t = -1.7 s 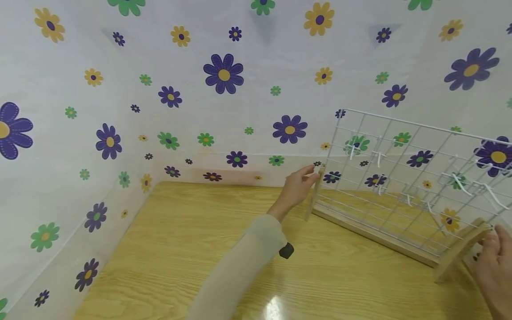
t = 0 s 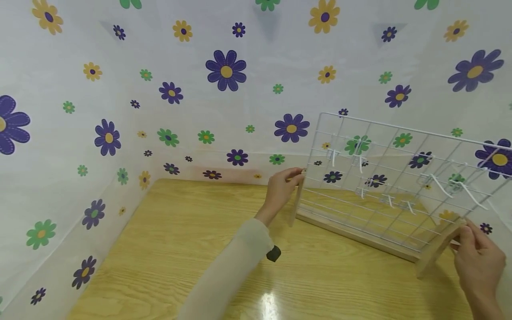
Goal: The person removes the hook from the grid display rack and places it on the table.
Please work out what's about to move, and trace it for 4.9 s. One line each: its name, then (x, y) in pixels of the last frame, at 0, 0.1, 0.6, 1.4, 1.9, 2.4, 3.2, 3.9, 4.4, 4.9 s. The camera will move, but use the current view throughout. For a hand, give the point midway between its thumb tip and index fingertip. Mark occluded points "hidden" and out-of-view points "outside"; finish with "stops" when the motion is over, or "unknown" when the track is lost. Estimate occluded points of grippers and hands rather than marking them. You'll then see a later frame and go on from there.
white wire grid rack with wooden stand: (380, 185) (377, 185) (364, 184) (344, 181) (332, 180) (320, 179) (304, 178) (289, 176) (277, 175) (275, 173)
left hand: (303, 172) (301, 172) (288, 172) (271, 174) (260, 175) (249, 175) (234, 176) (221, 177) (212, 176) (210, 175)
right hand: (457, 219) (455, 218) (438, 212) (417, 204) (402, 199) (388, 199) (371, 191) (355, 187) (344, 184) (342, 184)

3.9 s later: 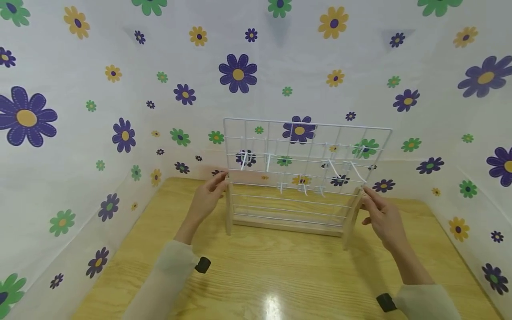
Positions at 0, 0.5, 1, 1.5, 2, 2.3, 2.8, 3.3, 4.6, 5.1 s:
white wire grid rack with wooden stand: (296, 176) (284, 175) (282, 174) (280, 172) stops
long white wire hook: (353, 165) (353, 165) (353, 165) (353, 165) (353, 165) (353, 165) (353, 165) (353, 165) (333, 158) (336, 157)
left hand: (230, 176) (221, 174) (220, 174) stops
right hand: (361, 189) (351, 186) (349, 185) (345, 184) (345, 182) (345, 181) (352, 178) (355, 170) (336, 169) (341, 165)

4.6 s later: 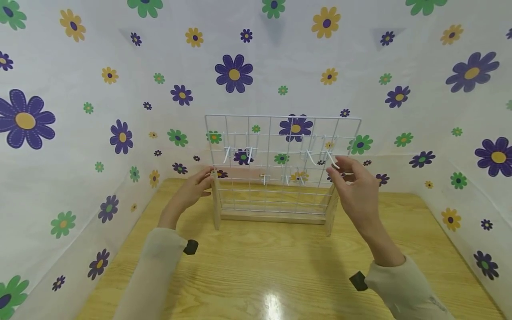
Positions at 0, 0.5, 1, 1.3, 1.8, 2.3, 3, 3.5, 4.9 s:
long white wire hook: (329, 154) (332, 153) (337, 147) (337, 143) (351, 151) (366, 166) (379, 198) (385, 207) (392, 234)
right hand: (331, 165) (336, 161) (349, 154) (352, 154) (368, 161) (385, 177) (398, 208) (405, 216) (408, 238)

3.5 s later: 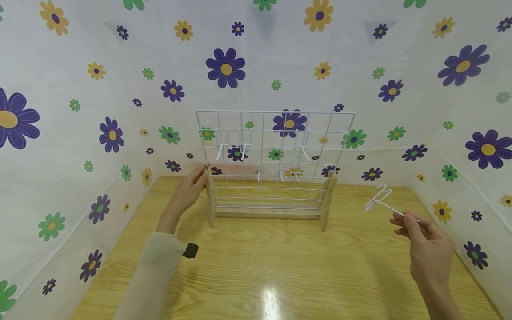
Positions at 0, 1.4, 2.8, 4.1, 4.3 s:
long white wire hook: (378, 202) (385, 227) (383, 245) (384, 250) (384, 251)
right hand: (398, 211) (400, 232) (393, 245) (397, 260) (397, 263)

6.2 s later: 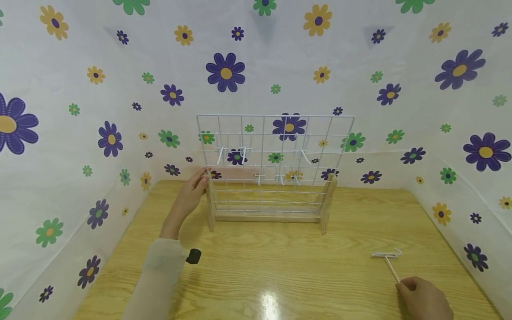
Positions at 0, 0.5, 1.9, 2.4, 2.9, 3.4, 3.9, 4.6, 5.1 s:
long white wire hook: (303, 154) (303, 154) (303, 154) (303, 154) (303, 154) (303, 154) (304, 153) (307, 147) (314, 146)

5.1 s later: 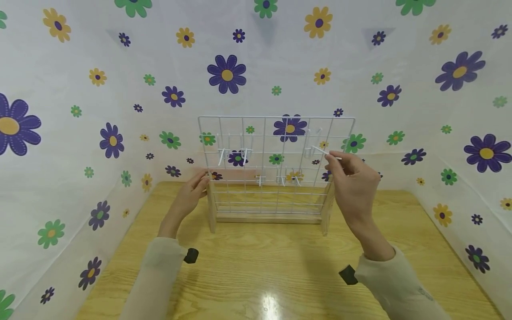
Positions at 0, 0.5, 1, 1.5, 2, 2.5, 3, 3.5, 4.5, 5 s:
long white wire hook: (315, 148) (332, 155) (347, 163) (358, 177) (366, 189) (367, 203) (364, 219) (361, 228) (350, 245) (347, 249)
right hand: (327, 155) (346, 164) (362, 173) (372, 184) (381, 196) (380, 210) (376, 224) (373, 233) (359, 248) (353, 251)

